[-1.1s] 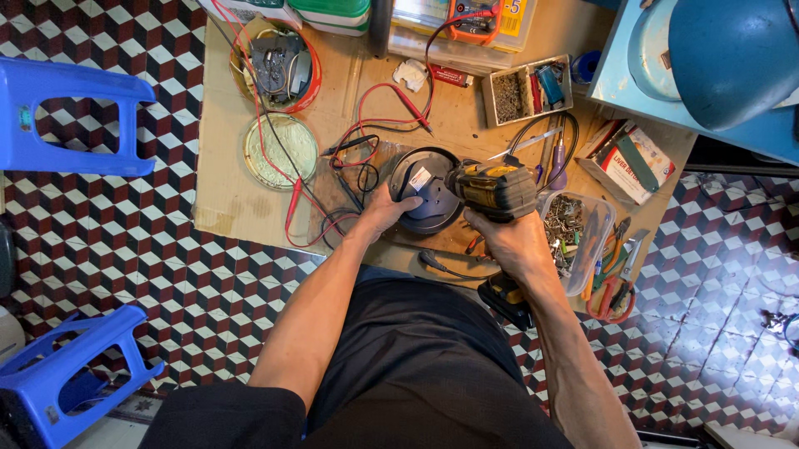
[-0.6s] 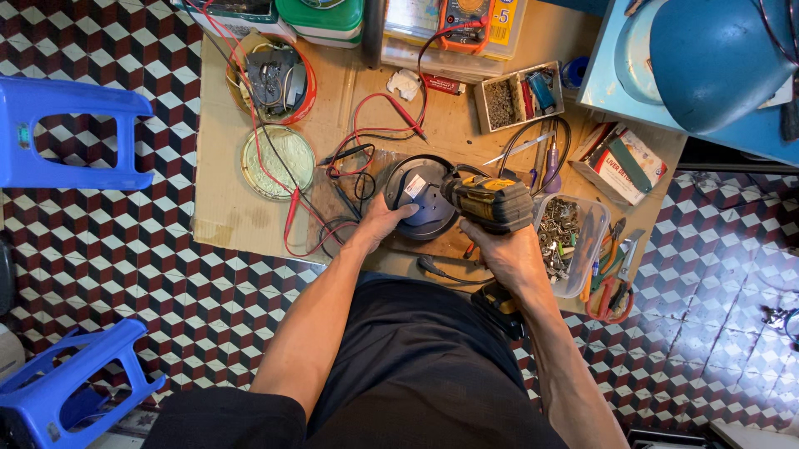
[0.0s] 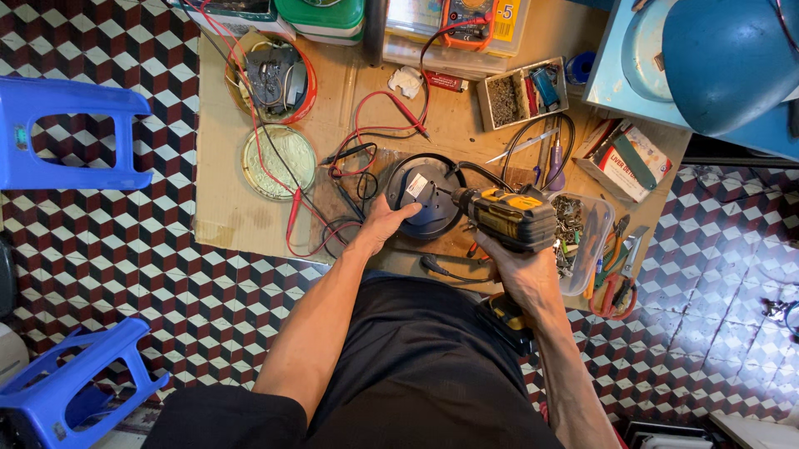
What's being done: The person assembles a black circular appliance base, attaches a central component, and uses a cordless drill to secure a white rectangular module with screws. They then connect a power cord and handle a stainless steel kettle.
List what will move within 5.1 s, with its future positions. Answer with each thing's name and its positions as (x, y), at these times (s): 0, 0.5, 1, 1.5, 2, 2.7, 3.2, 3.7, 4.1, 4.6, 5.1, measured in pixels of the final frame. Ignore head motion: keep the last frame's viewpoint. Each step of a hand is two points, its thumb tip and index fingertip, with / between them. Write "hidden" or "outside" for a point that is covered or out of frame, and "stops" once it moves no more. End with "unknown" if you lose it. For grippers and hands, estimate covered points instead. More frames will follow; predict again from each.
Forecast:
black round kettle base with cord: (426, 196) (424, 192) (426, 186) (420, 184) (418, 182) (417, 184) (418, 182) (412, 180) (414, 162) (413, 174) (416, 172)
yellow and black cordless drill: (509, 224) (511, 238) (502, 230) (502, 227) (499, 231) (504, 234) (487, 230) (526, 234) (525, 246) (540, 253) (542, 250)
left hand: (418, 207)/(404, 190) (417, 202)/(402, 189) (418, 200)/(403, 191) (411, 199)/(403, 190) (412, 197)/(402, 190) (410, 197)/(400, 190) (411, 195)/(398, 188) (406, 193)/(394, 183) (399, 189)/(393, 163) (393, 201)/(420, 178) (391, 203)/(425, 182)
right hand: (477, 238)/(486, 231) (483, 253)/(488, 251) (473, 245)/(480, 234) (469, 240)/(478, 220) (468, 247)/(476, 240) (471, 247)/(481, 244) (454, 247)/(463, 243) (491, 245)/(497, 253) (491, 257)/(495, 262) (507, 261)/(513, 263) (509, 263)/(517, 268)

